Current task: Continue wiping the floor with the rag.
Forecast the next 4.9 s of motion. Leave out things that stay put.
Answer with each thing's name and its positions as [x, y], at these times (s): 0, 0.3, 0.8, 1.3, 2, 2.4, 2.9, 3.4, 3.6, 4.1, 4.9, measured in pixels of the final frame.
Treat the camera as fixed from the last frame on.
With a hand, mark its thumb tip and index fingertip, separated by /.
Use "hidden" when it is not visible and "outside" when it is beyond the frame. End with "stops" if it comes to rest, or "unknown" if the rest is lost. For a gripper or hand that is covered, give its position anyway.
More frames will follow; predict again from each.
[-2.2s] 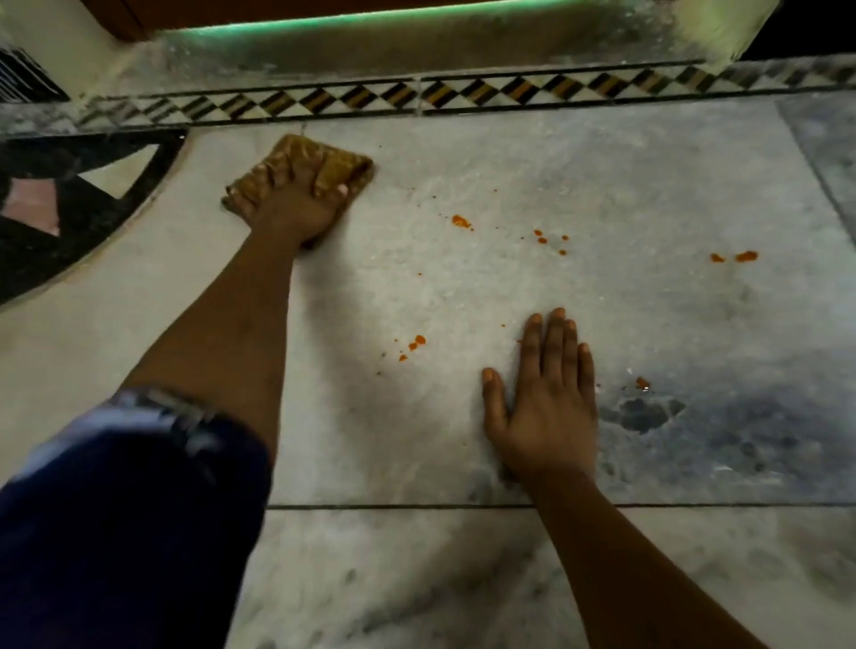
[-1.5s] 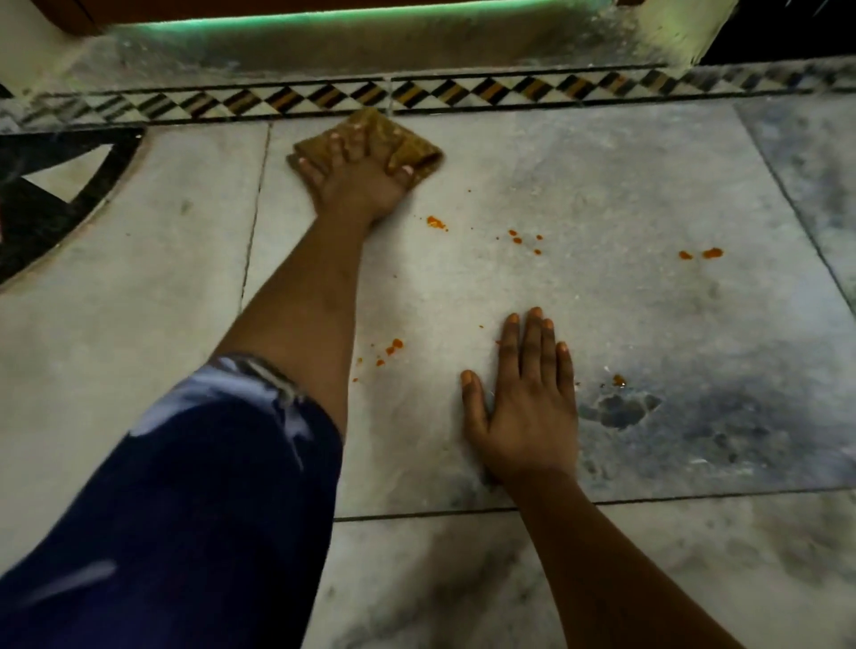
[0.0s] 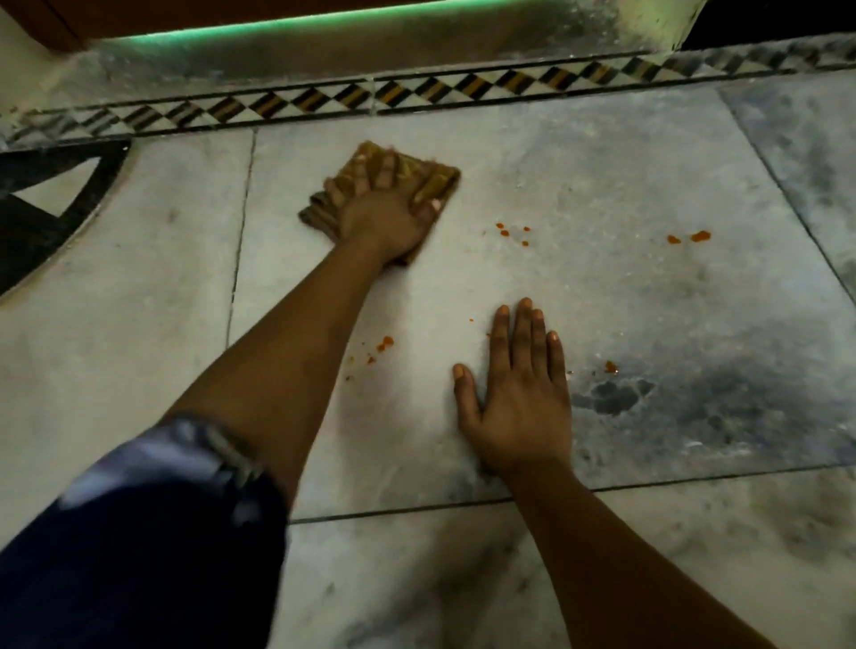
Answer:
brown patterned rag: [381, 201] [308, 240] [283, 328] [285, 351] [339, 350] [387, 327] [422, 305] [443, 314] [505, 341] [510, 221] [458, 260]
left hand: [440, 201]/[426, 161] [359, 237]/[344, 194] [336, 318]/[314, 273] [341, 338]/[319, 290] [401, 354]/[372, 301] [450, 314]/[429, 270] [480, 302]/[460, 257] [502, 314]/[481, 270] [566, 360]/[552, 304] [567, 223]/[544, 187] [516, 275]/[496, 225]
right hand: [463, 361]/[507, 309] [459, 366]/[505, 304] [462, 361]/[509, 302] [464, 360]/[511, 302] [463, 360]/[509, 302] [651, 417]/[694, 347] [645, 408]/[689, 345] stops

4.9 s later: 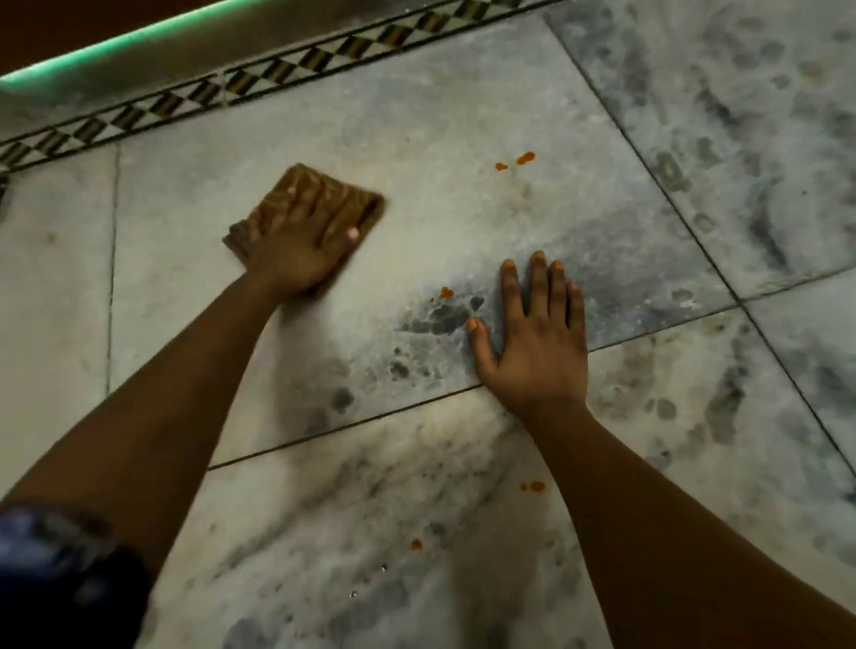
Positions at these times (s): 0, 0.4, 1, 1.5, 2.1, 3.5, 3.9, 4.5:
brown patterned rag: [305, 225] [336, 337] [365, 346] [414, 329] [526, 173] [426, 158] [445, 233] [401, 331]
left hand: [358, 227]/[339, 186] [392, 366]/[384, 297] [418, 354]/[409, 295] [459, 347]/[456, 288] [579, 190]/[569, 144] [474, 149]/[456, 116] [489, 254]/[478, 201] [446, 356]/[432, 287]
right hand: [474, 316]/[513, 260] [488, 322]/[517, 261] [531, 321]/[556, 259] [580, 281]/[625, 230] stops

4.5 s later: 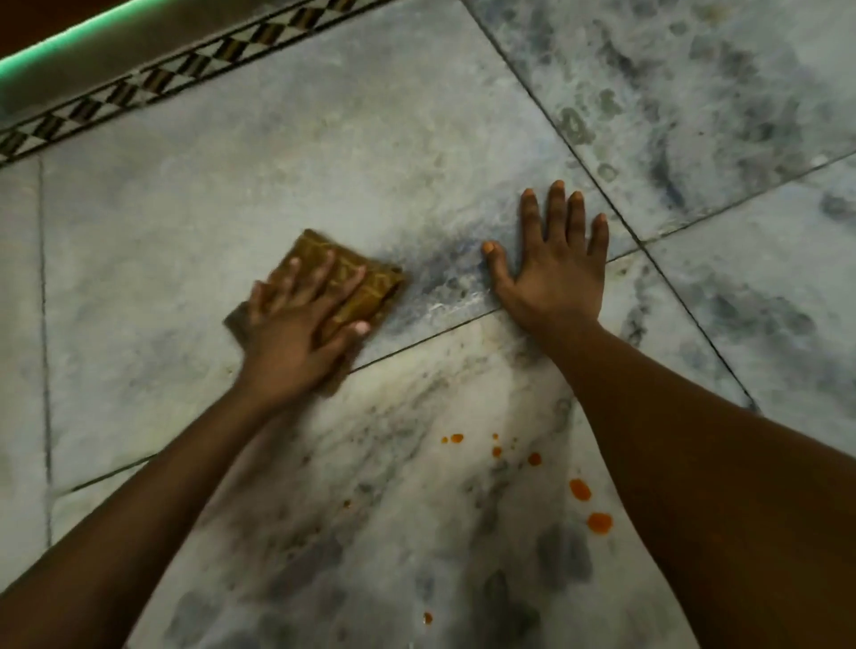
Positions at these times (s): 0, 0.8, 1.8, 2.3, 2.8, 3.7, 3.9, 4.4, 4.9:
brown patterned rag: [318, 305] [168, 363] outside outside outside [296, 510] [272, 627] [325, 599] [357, 537]
left hand: [362, 324]/[349, 260] [196, 356]/[184, 315] outside [176, 627]/[152, 554] outside/[294, 582] [373, 519]/[361, 447] outside/[335, 562] outside/[395, 550] [430, 577]/[426, 487]
right hand: [492, 242]/[533, 186] [490, 250]/[534, 198] outside/[331, 576] outside/[396, 523] outside/[396, 524] outside/[504, 569] outside/[503, 566] outside/[556, 556] [649, 628]/[671, 524]

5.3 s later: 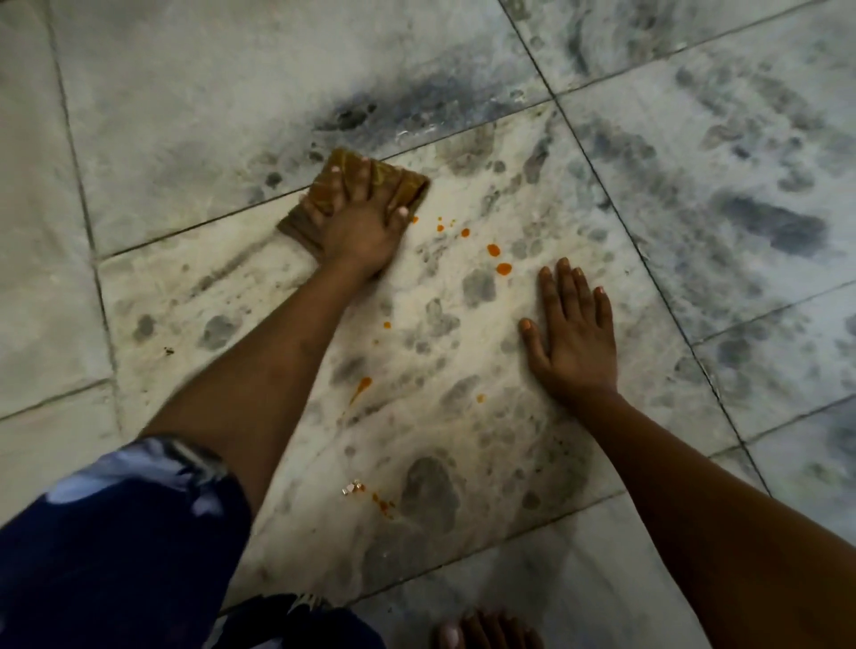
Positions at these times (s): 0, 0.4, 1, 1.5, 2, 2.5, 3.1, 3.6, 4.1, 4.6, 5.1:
brown patterned rag: [357, 207] [359, 214] [402, 185] [418, 171] [446, 249] [481, 281] [502, 242] [504, 190] [423, 255] [462, 285] [438, 360]
left hand: [406, 205]/[397, 169] [405, 225]/[395, 183] [453, 187]/[441, 150] [458, 174]/[451, 134] [481, 274]/[482, 225] [522, 311]/[524, 259] [547, 276]/[543, 228] [554, 207]/[546, 161] [475, 255]/[457, 213] [513, 301]/[502, 248] [473, 391]/[475, 333]
right hand: [526, 318]/[547, 267] [525, 319]/[547, 267] [524, 317]/[545, 267] [525, 317]/[547, 268] [527, 315]/[567, 273] [563, 317]/[595, 276] [561, 322]/[594, 274] [561, 323]/[594, 275] [567, 323]/[598, 274] [626, 374]/[643, 327] [611, 375]/[636, 327]

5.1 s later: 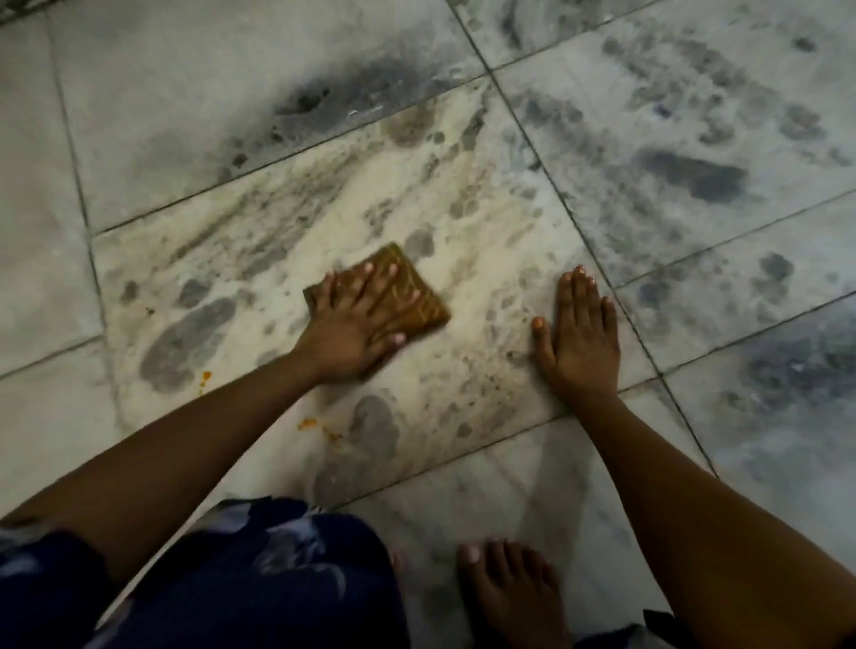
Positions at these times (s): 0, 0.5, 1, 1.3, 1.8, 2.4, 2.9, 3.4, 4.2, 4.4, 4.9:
brown patterned rag: [379, 305] [393, 372] [375, 341] [324, 300] [334, 355] [281, 344] [215, 292] [174, 337] [165, 300] [202, 416] [228, 407]
left hand: [408, 331]/[415, 283] [426, 410]/[431, 358] [414, 372]/[414, 326] [361, 313]/[349, 270] [366, 382]/[361, 335] [316, 369]/[304, 322] [251, 294]/[227, 260] [190, 340]/[171, 314] [195, 291]/[166, 263] [241, 421]/[214, 377] [270, 411]/[248, 365]
right hand: [538, 317]/[565, 275] [471, 330]/[488, 281] [469, 330]/[488, 281] [417, 331]/[430, 281] [419, 333]/[428, 285] [380, 332]/[390, 281] stops

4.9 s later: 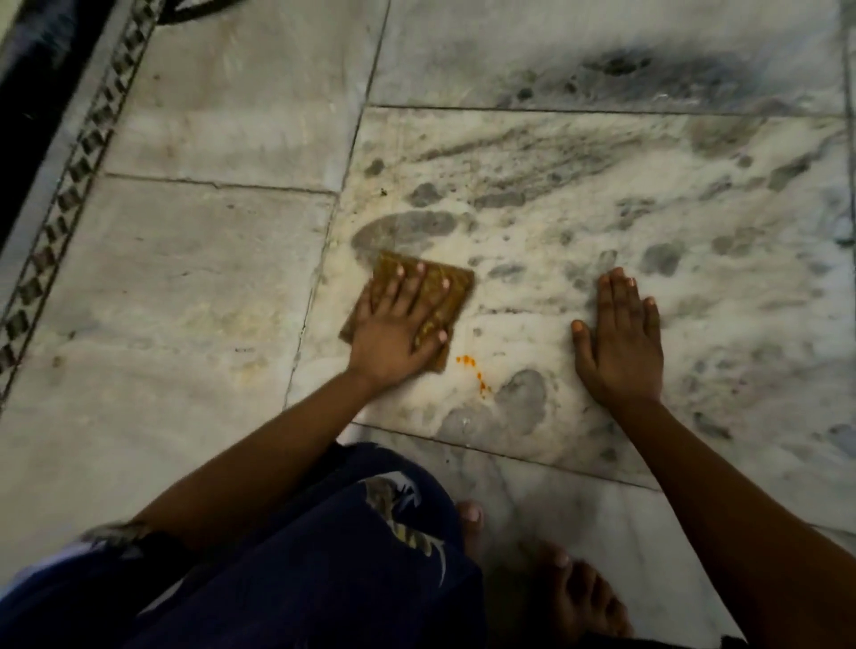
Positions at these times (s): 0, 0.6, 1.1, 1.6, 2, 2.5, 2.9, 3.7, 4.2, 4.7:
brown patterned rag: [409, 309] [469, 343] [445, 277] [396, 294] [474, 378] [488, 349] [380, 283] [427, 289] [456, 301] [490, 330]
left hand: [442, 332]/[440, 283] [501, 362]/[505, 323] [480, 283]/[471, 239] [427, 306]/[418, 264] [493, 408]/[510, 371] [515, 384]/[527, 337] [405, 302]/[403, 260] [444, 316]/[463, 276] [469, 335]/[491, 295] [486, 313]/[496, 309]
right hand: [577, 319]/[608, 276] [608, 358]/[634, 312] [611, 357]/[635, 312] [610, 357]/[635, 314] [610, 357]/[635, 312] [608, 358]/[635, 313] [628, 342]/[662, 300] [633, 342]/[665, 300] [635, 342]/[664, 302] [610, 337]/[648, 293]

